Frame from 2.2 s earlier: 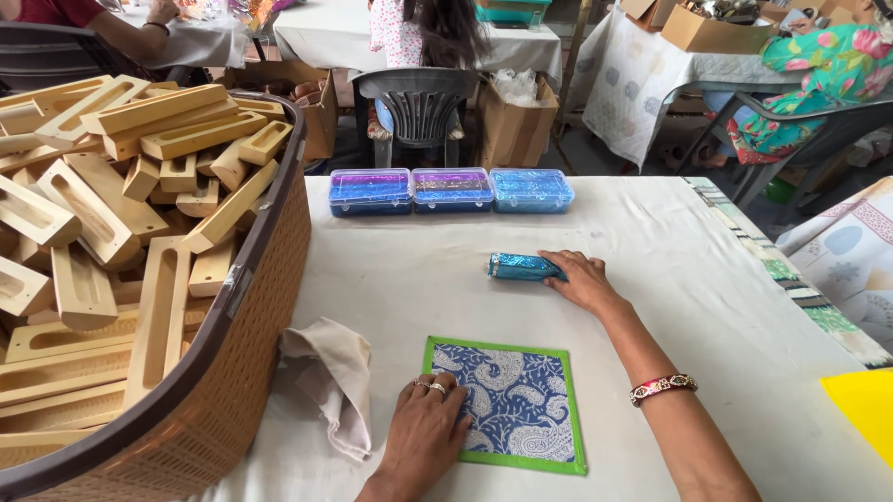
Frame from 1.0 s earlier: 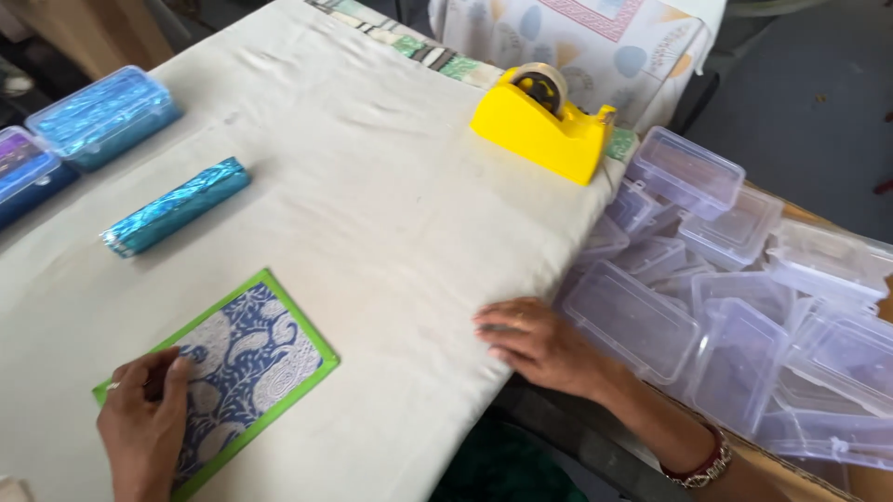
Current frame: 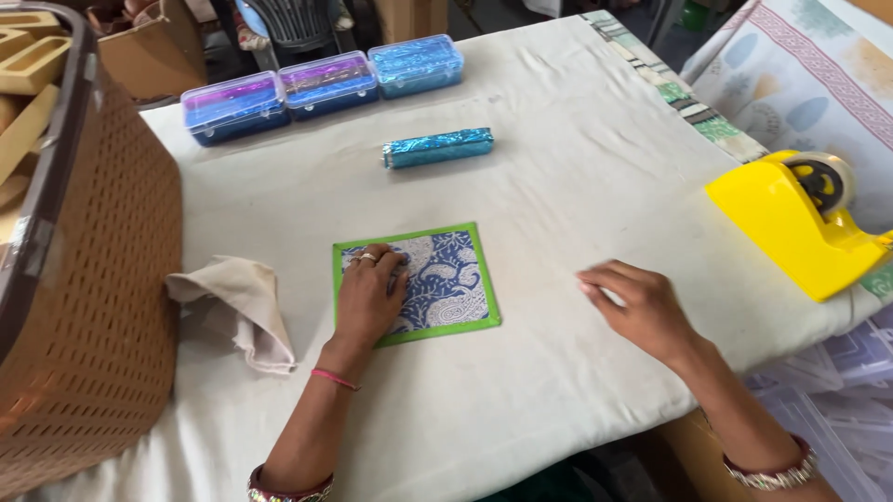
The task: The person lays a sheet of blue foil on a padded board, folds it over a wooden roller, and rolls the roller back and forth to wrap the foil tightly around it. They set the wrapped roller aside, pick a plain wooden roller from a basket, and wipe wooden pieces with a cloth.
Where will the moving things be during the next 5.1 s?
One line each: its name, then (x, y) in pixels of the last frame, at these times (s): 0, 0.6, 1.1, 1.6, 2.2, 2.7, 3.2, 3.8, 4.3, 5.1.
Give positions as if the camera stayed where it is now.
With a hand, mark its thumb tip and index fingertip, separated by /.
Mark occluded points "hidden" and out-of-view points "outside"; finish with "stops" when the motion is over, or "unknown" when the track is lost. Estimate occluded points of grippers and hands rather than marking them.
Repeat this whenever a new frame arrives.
white wiping cloth: (240, 307) (237, 301) (354, 289) (359, 325) (362, 319) (359, 318) (359, 318) (370, 312) (451, 233) (435, 226)
left hand: (404, 273)/(401, 259) (275, 317)/(208, 278) (341, 297)/(342, 281) outside outside outside outside outside unknown
right hand: (585, 288)/(582, 277) (440, 275)/(433, 247) (378, 340)/(358, 257) (400, 314)/(353, 281) (394, 311)/(356, 276) (391, 313)/(360, 281) (392, 310)/(363, 279) (397, 312)/(371, 275) (468, 234)/(467, 202) (456, 238)/(443, 191)

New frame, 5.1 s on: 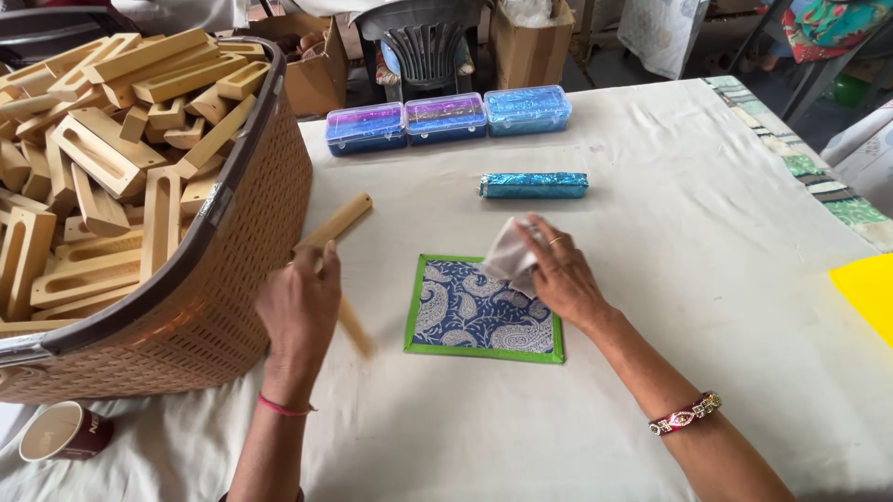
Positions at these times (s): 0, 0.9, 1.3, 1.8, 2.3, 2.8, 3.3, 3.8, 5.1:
white wiping cloth: (511, 255) (514, 260) (496, 270) (497, 269) (527, 248) (522, 243) (488, 281) (508, 251) (485, 269)
slotted wooden roller piece: (347, 319) (493, 290) (489, 293) (491, 289) (505, 285) (491, 280) (499, 270) (495, 283) (492, 274)
left hand: (331, 248)/(320, 265) (478, 322)/(465, 297) (474, 323)/(461, 304) (475, 322)/(460, 305) (478, 316)/(473, 306) (470, 304)/(461, 294) (463, 315)/(451, 257) (466, 306)/(478, 292) (478, 307)/(472, 280)
right hand: (529, 271)/(523, 225) (537, 271)/(518, 247) (517, 283)/(500, 275) (520, 280)/(503, 271) (548, 265)/(537, 245) (541, 266)/(531, 239) (489, 305)/(475, 298) (526, 276)/(512, 251) (504, 296)/(478, 274)

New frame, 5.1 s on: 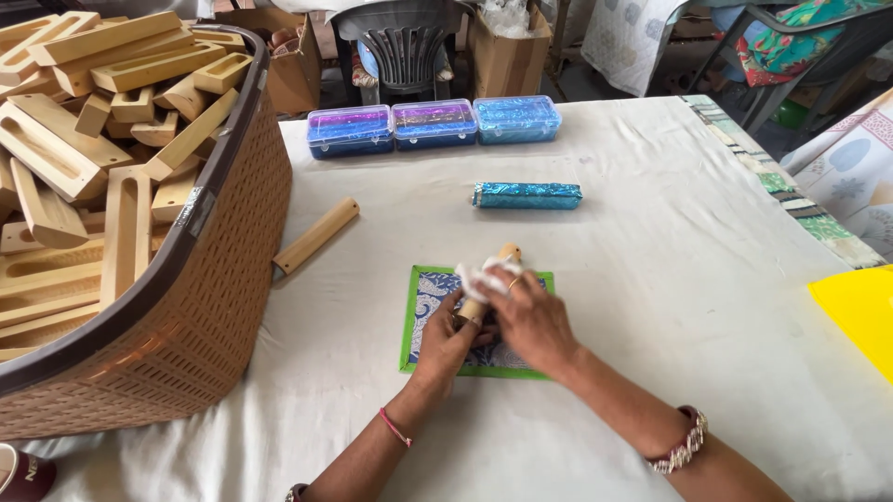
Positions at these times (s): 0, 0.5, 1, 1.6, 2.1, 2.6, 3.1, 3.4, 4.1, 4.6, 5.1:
white wiping cloth: (484, 279) (468, 302) (475, 311) (485, 298) (509, 272) (512, 270) (490, 298) (509, 266) (501, 276) (492, 285) (516, 269)
slotted wooden roller piece: (490, 284) (482, 282) (482, 280) (498, 275) (492, 306) (495, 311) (503, 303) (503, 310) (492, 310) (490, 317) (498, 305)
left hand: (476, 319)/(467, 290) (434, 286)/(469, 290) (456, 299)/(467, 286) (482, 334)/(465, 281) (473, 313)/(481, 303) (474, 312)/(489, 312) (481, 314)/(492, 325) (500, 339)/(488, 304) (468, 310)/(485, 308) (476, 319)/(485, 313) (484, 328)/(476, 315)
right hand: (503, 307)/(477, 284) (485, 339)/(462, 316) (500, 329)/(480, 320) (497, 316)/(478, 302) (527, 292)/(514, 274) (529, 286)/(516, 274) (502, 319)/(489, 304) (537, 282)/(519, 264) (522, 300)/(510, 284) (513, 308)/(501, 295) (543, 281)/(528, 265)

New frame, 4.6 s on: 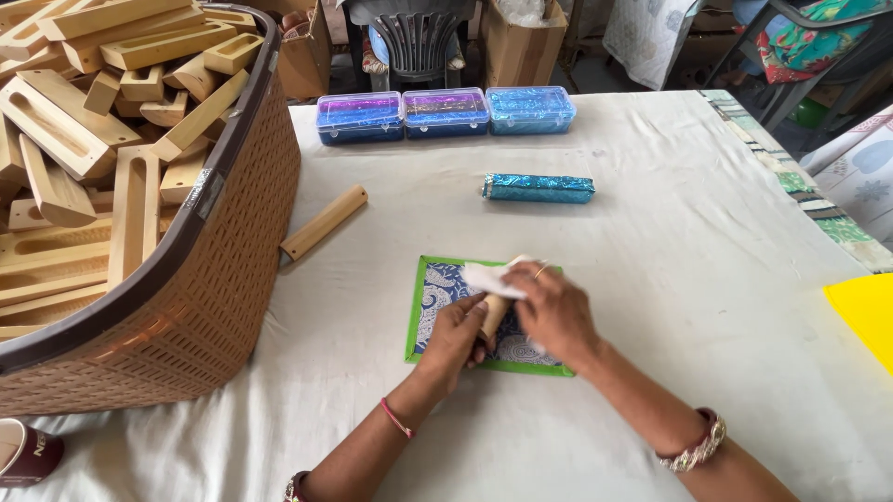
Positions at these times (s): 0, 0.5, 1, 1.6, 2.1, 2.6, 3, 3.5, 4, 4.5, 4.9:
white wiping cloth: (498, 278) (523, 262) (517, 272) (498, 292) (506, 289) (531, 267) (500, 289) (510, 281) (533, 261) (515, 265) (488, 295)
slotted wooden roller piece: (495, 310) (504, 297) (498, 304) (513, 289) (514, 286) (495, 303) (511, 282) (508, 284) (494, 303) (497, 303) (518, 289)
left hand: (481, 311)/(490, 305) (490, 320)/(482, 307) (499, 328)/(480, 293) (487, 329)/(478, 286) (489, 328)/(483, 290) (495, 326)/(484, 289) (484, 328)/(480, 287) (489, 326)/(482, 288) (492, 326)/(477, 283) (491, 330)/(473, 281) (487, 335)/(461, 266)
right hand: (518, 301)/(507, 287) (550, 275)/(535, 258) (540, 287)/(529, 275) (504, 319)/(497, 317) (511, 311)/(504, 311) (537, 290)/(525, 283) (508, 316)/(501, 314) (515, 307)/(508, 303) (533, 287)/(526, 283) (534, 285)/(516, 272) (498, 330)/(482, 321)

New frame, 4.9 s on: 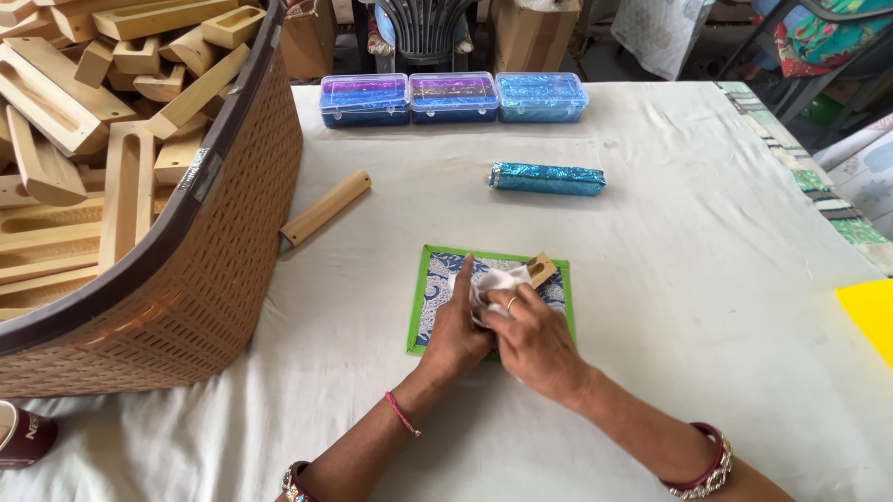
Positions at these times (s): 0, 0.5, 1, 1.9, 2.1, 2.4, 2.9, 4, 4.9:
white wiping cloth: (491, 287) (523, 259) (502, 285) (556, 248) (544, 255) (508, 292) (512, 283) (478, 286) (480, 326)
slotted wooden roller piece: (522, 282) (499, 298) (523, 279) (508, 288) (500, 292) (517, 275) (515, 268) (503, 265) (494, 265)
left hand: (489, 328)/(464, 256) (490, 326)/(470, 253) (487, 325)/(467, 251) (493, 323)/(479, 266) (493, 322)/(479, 267) (481, 327)/(479, 269) (490, 320)/(487, 285) (457, 268)/(486, 318) (456, 276)/(470, 279)
right hand: (500, 323)/(484, 313) (540, 284)/(525, 273) (512, 318)/(496, 311) (585, 261)/(566, 246) (552, 285)/(534, 265) (516, 316)/(502, 304) (524, 306)/(509, 294) (503, 316)/(478, 279) (497, 343)/(489, 312)

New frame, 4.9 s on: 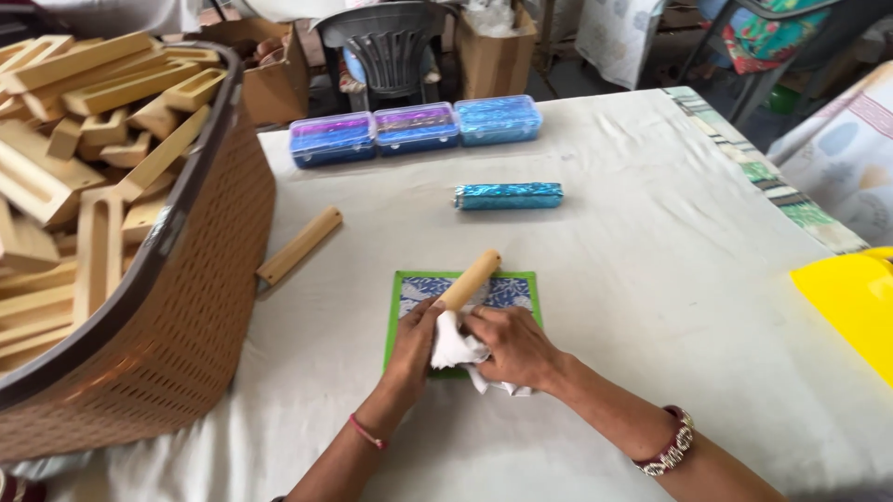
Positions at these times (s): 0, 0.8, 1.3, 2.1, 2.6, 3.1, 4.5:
white wiping cloth: (459, 346) (453, 353) (482, 335) (518, 282) (468, 327) (477, 318) (458, 351)
slotted wooden roller piece: (467, 284) (641, 300) (631, 298) stops
slotted wooden roller piece: (300, 245) (300, 245) (325, 254) (444, 302) (447, 322) (462, 314) (479, 305)
left hand: (432, 299)/(448, 300) (609, 318)/(603, 307) (335, 277)/(299, 248) (416, 330)/(409, 291) (436, 359)/(429, 300) (443, 360)/(431, 302) (440, 358)/(417, 287)
right hand: (478, 360)/(466, 331) (461, 369)/(467, 339) (484, 330)/(470, 318) (526, 276)/(518, 262) (501, 331)/(481, 313) (501, 329)/(489, 309) (467, 362)/(438, 345)

